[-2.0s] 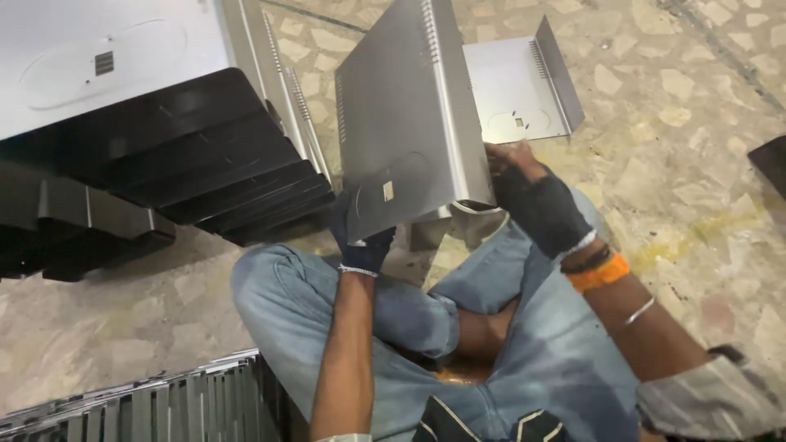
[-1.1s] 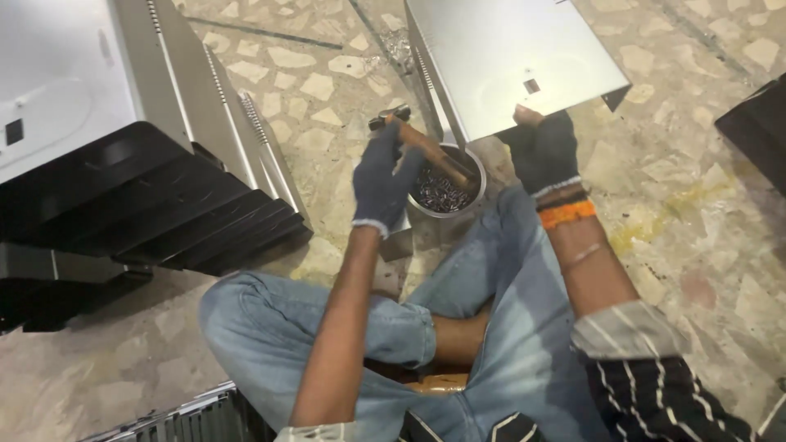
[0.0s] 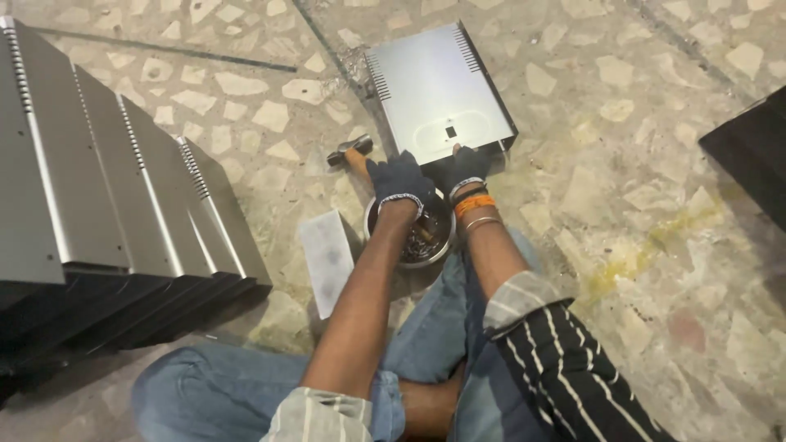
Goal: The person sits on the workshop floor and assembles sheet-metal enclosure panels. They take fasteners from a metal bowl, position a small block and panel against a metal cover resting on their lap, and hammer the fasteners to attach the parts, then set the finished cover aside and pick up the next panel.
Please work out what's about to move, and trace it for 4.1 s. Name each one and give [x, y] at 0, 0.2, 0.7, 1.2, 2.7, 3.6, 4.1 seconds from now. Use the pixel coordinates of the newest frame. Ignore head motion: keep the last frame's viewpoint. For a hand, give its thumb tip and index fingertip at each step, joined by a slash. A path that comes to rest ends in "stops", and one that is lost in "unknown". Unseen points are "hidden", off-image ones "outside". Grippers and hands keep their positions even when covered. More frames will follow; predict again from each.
tall stack of metal covers: [749, 153] [749, 153] [749, 153] [749, 153] outside outside outside
left hand: [423, 177]/[406, 159] [429, 184]/[412, 168] [419, 180]/[417, 164] [504, 178]/[498, 145] [659, 197]/[639, 171] [639, 233]/[611, 195] [741, 159]/[689, 96]
right hand: [427, 166]/[438, 155] [444, 148]/[453, 153] [449, 159]/[455, 153] [586, 147]/[584, 146] [668, 193]/[684, 204] [600, 263]/[619, 267] outside

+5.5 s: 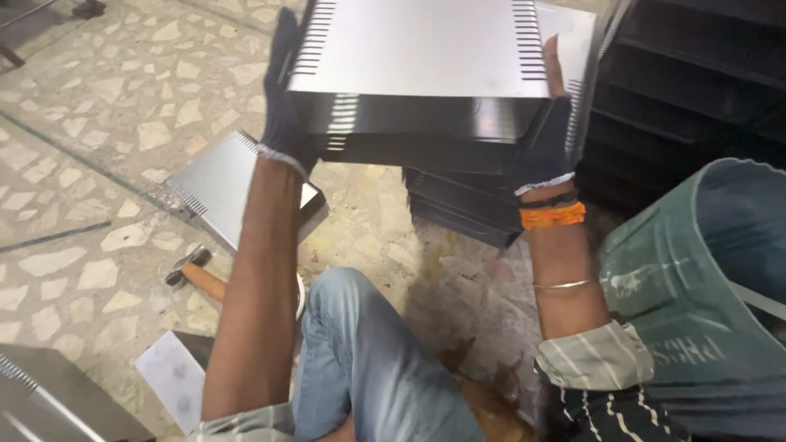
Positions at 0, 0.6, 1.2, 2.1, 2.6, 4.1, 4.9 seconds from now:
vented sheet-metal cover: [420, 47] [282, 135] [361, 202] [385, 198] [378, 187] [371, 160] [349, 178]
small bunch of nested metal covers: [420, 133] [298, 229] [357, 261] [369, 252] [357, 236] [335, 232] [335, 232]
left hand: [297, 36]/[300, 5] [168, 182]/[214, 164] [280, 215]/[299, 214] [308, 205]/[327, 202] [310, 204]/[322, 199] [366, 220]/[362, 210] [365, 226]/[366, 216]
right hand: [552, 54]/[523, 29] [385, 143]/[365, 111] [450, 230]/[424, 225] [462, 230]/[434, 233] [431, 220]/[417, 217] [415, 253]/[418, 255] [413, 263]/[412, 265]

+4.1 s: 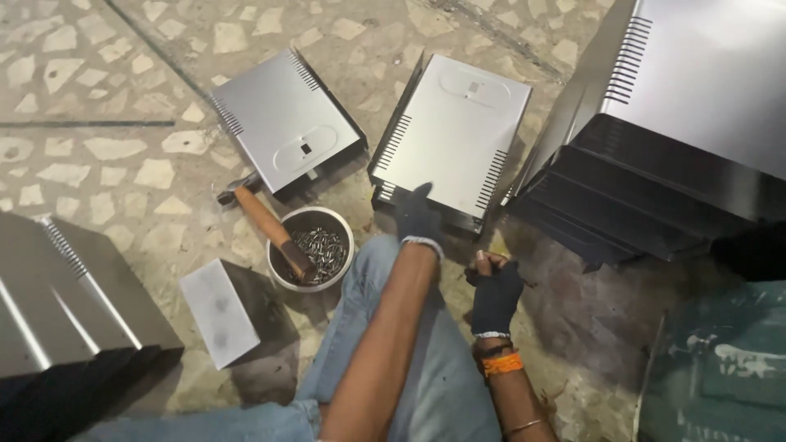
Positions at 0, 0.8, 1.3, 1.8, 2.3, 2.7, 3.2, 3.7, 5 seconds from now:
vented sheet-metal cover: [452, 133] [426, 150] [410, 107] [330, 162] [165, 231] [84, 276] [48, 335] [85, 315] [106, 328]
left hand: [431, 199]/[428, 187] [431, 208]/[435, 197] [374, 222]/[377, 210] [195, 249]/[171, 231] [170, 310]/[139, 278] [110, 358]/[139, 323] [139, 368]/[168, 319] [156, 364]/[193, 315] [138, 372]/[193, 322]
right hand: [483, 253]/[484, 254] [482, 265]/[479, 266] [521, 247]/[542, 235] [445, 178]/[413, 164] [292, 299]/[274, 274] [252, 354]/[234, 338] [321, 260]/[319, 238] [320, 253]/[321, 242] [222, 368]/[219, 362]

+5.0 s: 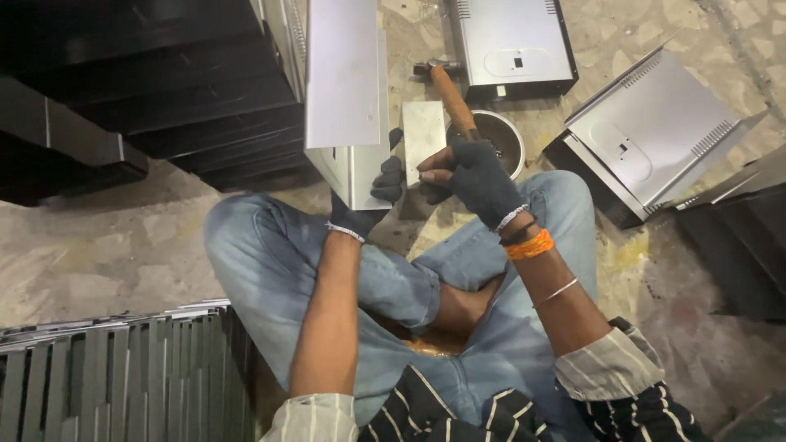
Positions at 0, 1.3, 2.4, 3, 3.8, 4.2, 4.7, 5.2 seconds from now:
vented sheet-metal cover: [346, 96] [347, 96] [396, 88] [418, 95] [429, 96] stops
left hand: [344, 145]/[398, 135] [351, 151]/[402, 139] [344, 141]/[386, 139] [356, 143]/[362, 131] [365, 144]/[366, 125] stops
right hand: [425, 175]/[421, 171] [442, 143]/[434, 108] [490, 130]/[481, 130] [476, 183]/[502, 137] [478, 183]/[505, 136] [480, 181]/[509, 138] [483, 180]/[508, 137] [486, 174]/[511, 135]

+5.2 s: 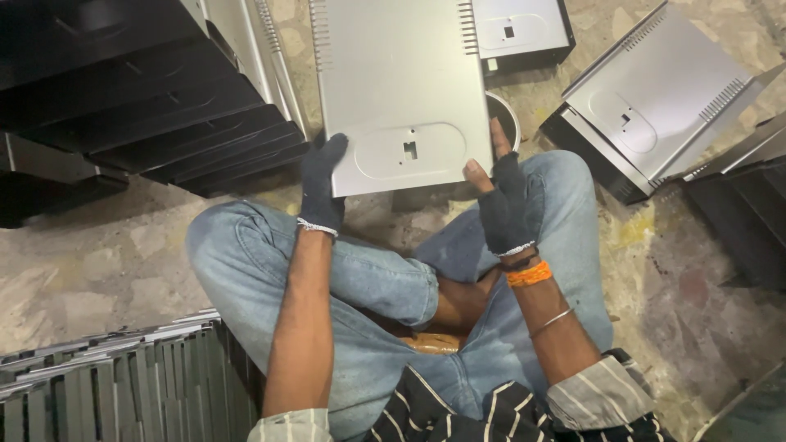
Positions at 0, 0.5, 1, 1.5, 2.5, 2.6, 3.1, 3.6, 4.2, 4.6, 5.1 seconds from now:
wooden-handled hammer: hidden hidden hidden hidden hidden hidden [490, 31] [536, 114] [520, 95] stops
right hand: [468, 166]/[493, 121] [468, 166]/[493, 121] [467, 165]/[493, 121] [467, 168]/[492, 123] [463, 133]/[454, 120] [460, 130]/[452, 118] [484, 98]/[487, 76] [533, 141]/[530, 138] [471, 127]/[488, 97] [461, 135]/[476, 95] [461, 138]/[480, 96]

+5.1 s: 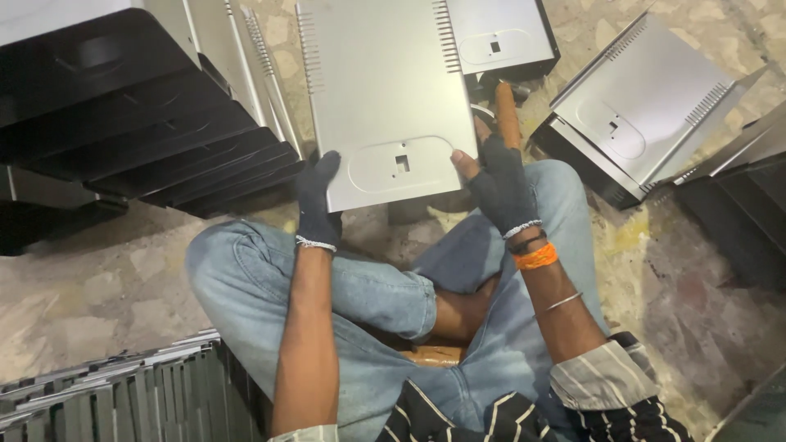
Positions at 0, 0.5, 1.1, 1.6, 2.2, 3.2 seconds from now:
wooden-handled hammer: [507, 115] [507, 115] [507, 115] [507, 115] [557, 127] [648, 135]
right hand: [454, 156]/[470, 114] [453, 157]/[471, 117] [454, 157]/[473, 119] [488, 132]/[502, 113] [547, 161]/[558, 103] [498, 199]/[522, 179]

